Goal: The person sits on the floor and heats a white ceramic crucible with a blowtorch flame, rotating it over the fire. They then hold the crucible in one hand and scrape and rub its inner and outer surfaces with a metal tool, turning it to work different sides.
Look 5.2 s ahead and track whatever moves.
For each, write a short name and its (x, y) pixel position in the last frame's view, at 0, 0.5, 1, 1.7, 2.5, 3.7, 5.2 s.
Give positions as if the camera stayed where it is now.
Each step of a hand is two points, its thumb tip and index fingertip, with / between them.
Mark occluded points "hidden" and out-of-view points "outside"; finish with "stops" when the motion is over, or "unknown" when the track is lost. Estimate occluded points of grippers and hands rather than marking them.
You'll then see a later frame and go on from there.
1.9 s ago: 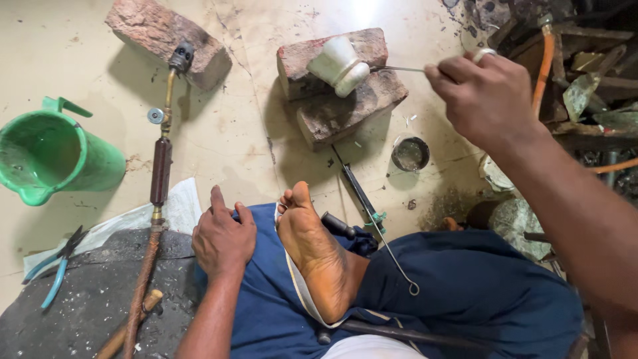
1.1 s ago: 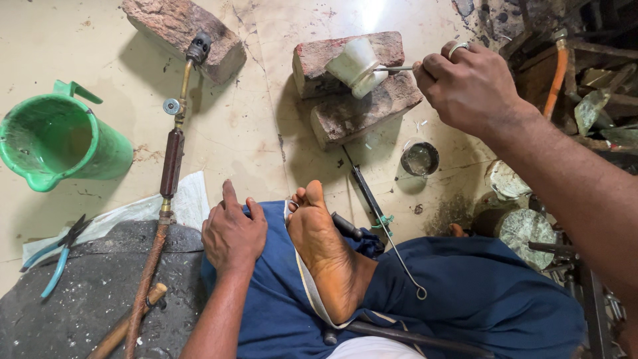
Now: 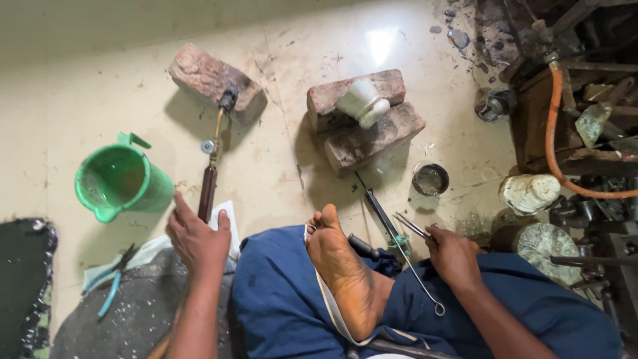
brass blowtorch with brown handle: (214, 153) (210, 147) (341, 206) (338, 209) (334, 209) (335, 217) (317, 210)
thin metal rod with looped end: (399, 245) (399, 245) hidden hidden hidden (405, 239) (469, 138)
left hand: (227, 209)/(179, 188) (223, 183)/(213, 179) (305, 267)/(290, 231) (297, 267)/(290, 227) (297, 263)/(288, 225) (304, 263)/(291, 227) (298, 255)/(283, 223)
right hand: (424, 236)/(424, 224) (418, 230)/(420, 212) (310, 203)/(328, 206) (321, 200)/(326, 191) (307, 202)/(324, 193) (434, 268)/(430, 256) (521, 162)/(514, 148)

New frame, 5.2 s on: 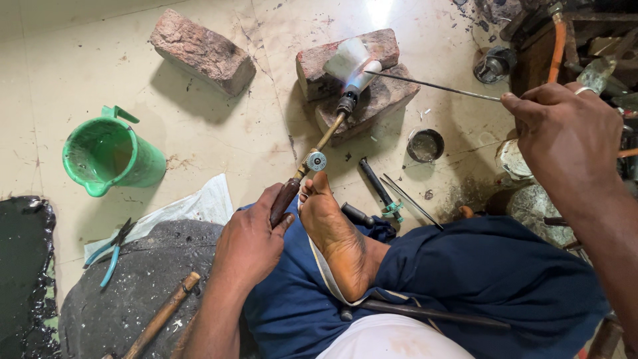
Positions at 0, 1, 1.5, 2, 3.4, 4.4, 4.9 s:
thin metal rod with looped end: (469, 94) (468, 92) (468, 94) (465, 93) (464, 85) (458, 85) (461, 81)
right hand: (520, 116)/(514, 102) (519, 112)/(512, 100) (518, 117)/(516, 103) (514, 111)/(510, 100) (517, 99)/(511, 90) (507, 108)/(502, 89) (514, 98)/(507, 88)

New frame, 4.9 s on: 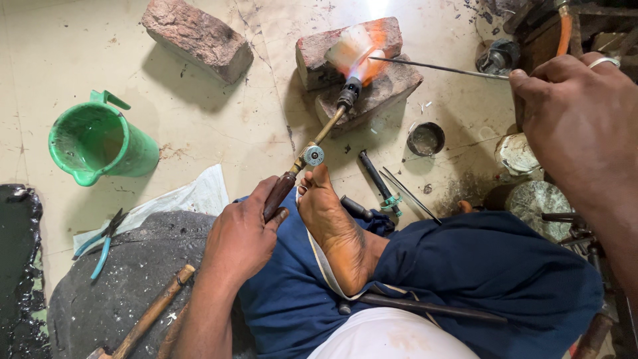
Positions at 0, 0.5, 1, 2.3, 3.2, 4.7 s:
thin metal rod with looped end: (474, 73) (478, 76) (478, 77) (478, 82) (479, 81) (460, 102)
right hand: (529, 91)/(521, 81) (536, 98)/(527, 77) (531, 92)/(523, 80) (523, 102)/(527, 99) (529, 108)/(519, 93) (512, 135)/(494, 118)

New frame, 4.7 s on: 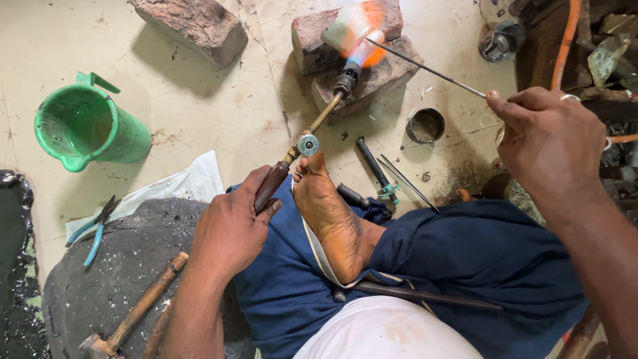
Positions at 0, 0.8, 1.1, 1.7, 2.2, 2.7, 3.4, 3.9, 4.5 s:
brass blowtorch with brown handle: (302, 145) (305, 145) (307, 145) (305, 147) (288, 132) (303, 141) (303, 143) (304, 143) (260, 125)
left hand: (279, 204)/(265, 169) (285, 202)/(269, 168) (286, 202)/(271, 168) (285, 203)/(269, 169) (274, 195)/(256, 158) (284, 198)/(270, 166) (284, 200)/(271, 166) (285, 201)/(272, 166) (257, 193)/(239, 158)
right hand: (512, 117)/(493, 99) (532, 98)/(499, 80) (529, 101)/(497, 79) (528, 104)/(500, 83) (530, 107)/(498, 85) (529, 109)/(499, 86) (522, 107)/(496, 85) (525, 109)/(497, 88) (510, 98)/(498, 84)

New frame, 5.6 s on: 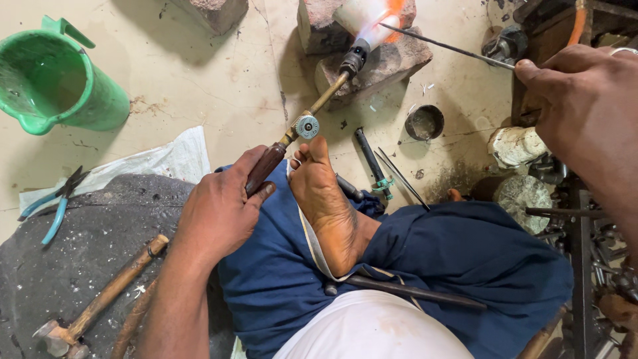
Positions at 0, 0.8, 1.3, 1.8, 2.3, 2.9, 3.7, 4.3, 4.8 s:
brass blowtorch with brown handle: (301, 127) (301, 125) (301, 124) (301, 125) (297, 121) (275, 103) (295, 112) (310, 116) (306, 113)
thin metal rod with looped end: (483, 58) (483, 58) (485, 57) (483, 57) (490, 50) (489, 46) (481, 45) (483, 40) (488, 36)
left hand: (277, 186)/(260, 147) (275, 185)/(260, 146) (274, 184)/(257, 145) (275, 186)/(259, 147) (274, 181)/(259, 144) (256, 170)/(239, 131) (269, 177)/(257, 139) (285, 177)/(271, 138) (280, 173)/(266, 136)
right hand: (534, 76)/(520, 67) (534, 78)/(521, 68) (538, 72)/(522, 63) (533, 76)/(519, 68) (539, 73)/(530, 60) (539, 65)/(527, 57) (535, 64)/(517, 49) (537, 63)/(524, 43) (537, 46)/(526, 37)

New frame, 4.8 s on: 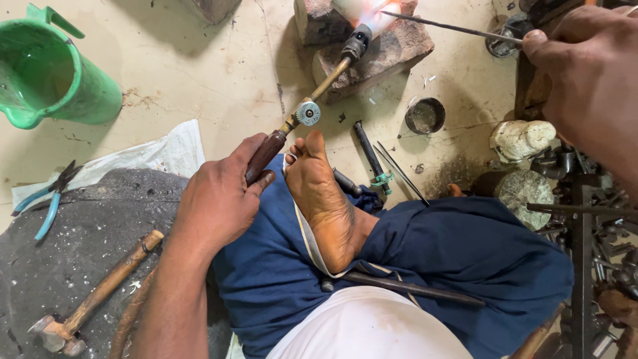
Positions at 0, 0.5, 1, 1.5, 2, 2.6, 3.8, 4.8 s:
brass blowtorch with brown handle: (301, 113) (301, 116) (297, 120) (297, 121) (298, 117) (298, 118) (300, 118) (200, 46)
thin metal rod with looped end: (490, 35) (552, 31) (533, 44) (520, 106) (430, 181) (423, 183) (415, 183) (401, 156)
left hand: (275, 175)/(260, 136) (274, 179)/(261, 138) (266, 187)/(257, 142) (265, 186)/(256, 142) (269, 184)/(256, 141) (270, 183)/(256, 141) (270, 182)/(257, 142) (209, 116)/(180, 86)
right hand: (541, 47)/(529, 37) (603, 86)/(600, 57) (586, 75)/(578, 62) (569, 141)/(556, 126) (462, 224)/(451, 197) (450, 233)/(438, 206) (424, 221)/(423, 193) (214, 97)/(241, 31)

